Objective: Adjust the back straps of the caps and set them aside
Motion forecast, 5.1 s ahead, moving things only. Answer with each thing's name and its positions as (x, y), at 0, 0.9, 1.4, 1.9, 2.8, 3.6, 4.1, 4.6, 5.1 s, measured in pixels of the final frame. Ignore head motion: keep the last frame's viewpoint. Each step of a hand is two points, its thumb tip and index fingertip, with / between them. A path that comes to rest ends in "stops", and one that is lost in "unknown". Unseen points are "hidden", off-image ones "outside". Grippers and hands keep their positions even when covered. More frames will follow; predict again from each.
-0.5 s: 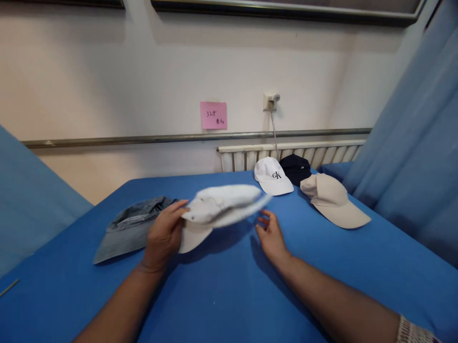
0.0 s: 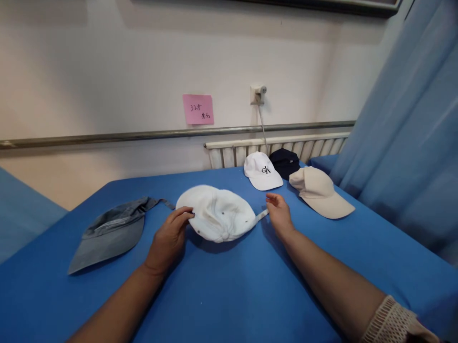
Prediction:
light blue baseball cap: (217, 214) (233, 225) (231, 224) (227, 224) (231, 224) (225, 225) (223, 224) (222, 219) (219, 220)
left hand: (187, 222)/(194, 217) (206, 224)/(207, 207) (208, 226)/(218, 213) (201, 224)/(205, 207) (216, 240)/(220, 236) (188, 232)/(190, 234) (197, 221)/(197, 222) (228, 260)/(233, 255) (219, 274)/(223, 278)
right hand: (267, 204)/(266, 196) (249, 213)/(250, 210) (247, 212)/(243, 211) (245, 223)/(244, 208) (251, 220)/(249, 211) (254, 214)/(253, 210) (245, 218)/(246, 212) (249, 218)/(246, 212) (244, 244)/(231, 241)

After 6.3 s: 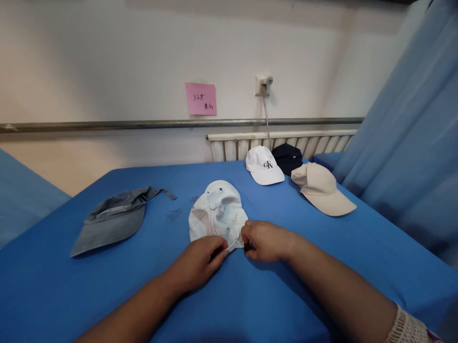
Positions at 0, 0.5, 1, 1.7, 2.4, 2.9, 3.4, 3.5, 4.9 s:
light blue baseball cap: (218, 212) (217, 212) (217, 201) (216, 204) (214, 205) (215, 204) (211, 205) stops
left hand: (227, 252)/(227, 258) (225, 243)/(225, 248) (222, 222)/(221, 226) (225, 234)/(227, 234) (223, 232)/(225, 231) (223, 233)/(224, 233) (222, 234)/(224, 238) (223, 234)/(224, 239) (226, 237)/(228, 241)
right hand: (249, 256)/(245, 246) (249, 240)/(244, 241) (239, 240)/(232, 233) (244, 239)/(238, 237) (240, 237)/(233, 239) (239, 238)/(235, 240) (239, 232)/(232, 230) stops

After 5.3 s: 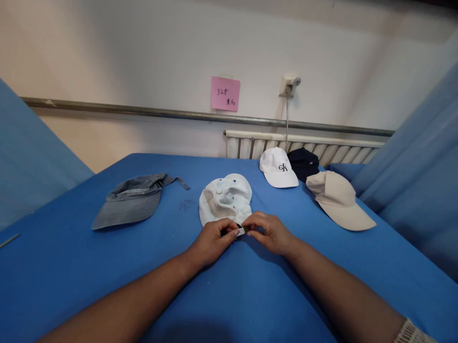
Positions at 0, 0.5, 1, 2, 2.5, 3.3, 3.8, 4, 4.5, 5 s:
right hand: (250, 233)/(243, 230) (250, 233)/(242, 230) (251, 235)/(242, 232) (249, 236)/(241, 233) (249, 233)/(243, 230) (249, 232)/(243, 229) (247, 231)/(243, 227) (248, 229)/(244, 225) (246, 235)/(242, 224) (253, 219)/(254, 223)

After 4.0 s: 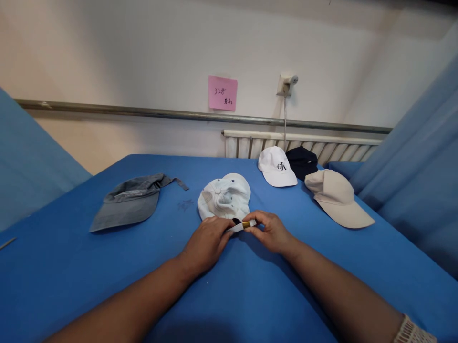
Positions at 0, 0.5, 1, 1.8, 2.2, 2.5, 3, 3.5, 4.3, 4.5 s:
left hand: (235, 233)/(236, 231) (235, 232)/(237, 233) (230, 235)/(231, 239) (237, 234)/(238, 229) (237, 235)/(236, 232) (237, 235)/(236, 234) (234, 236)/(233, 236) (239, 234)/(238, 228) stops
right hand: (247, 229)/(243, 225) (244, 235)/(240, 224) (251, 219)/(253, 222) (247, 225)/(250, 229) (248, 225)/(250, 230) (250, 222)/(252, 228) (257, 215)/(258, 218) (244, 226)/(246, 228) (246, 222)/(249, 225) (248, 218)/(251, 222)

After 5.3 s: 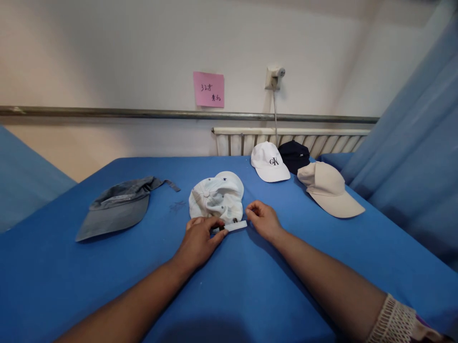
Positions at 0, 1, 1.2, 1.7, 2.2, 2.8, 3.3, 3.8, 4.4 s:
left hand: (226, 231)/(225, 226) (222, 218)/(217, 220) (225, 220)/(219, 222) (230, 224)/(220, 223) (227, 223)/(220, 221) (217, 221)/(215, 216) (221, 227)/(221, 224) (218, 222)/(217, 220) (225, 225)/(220, 224)
right hand: (246, 211)/(246, 214) (236, 226)/(233, 211) (233, 223)/(230, 222) (234, 225)/(230, 225) (249, 213)/(247, 219) (233, 231)/(233, 234) (229, 222)/(226, 224) (229, 224)/(230, 231) (228, 223)/(231, 228)

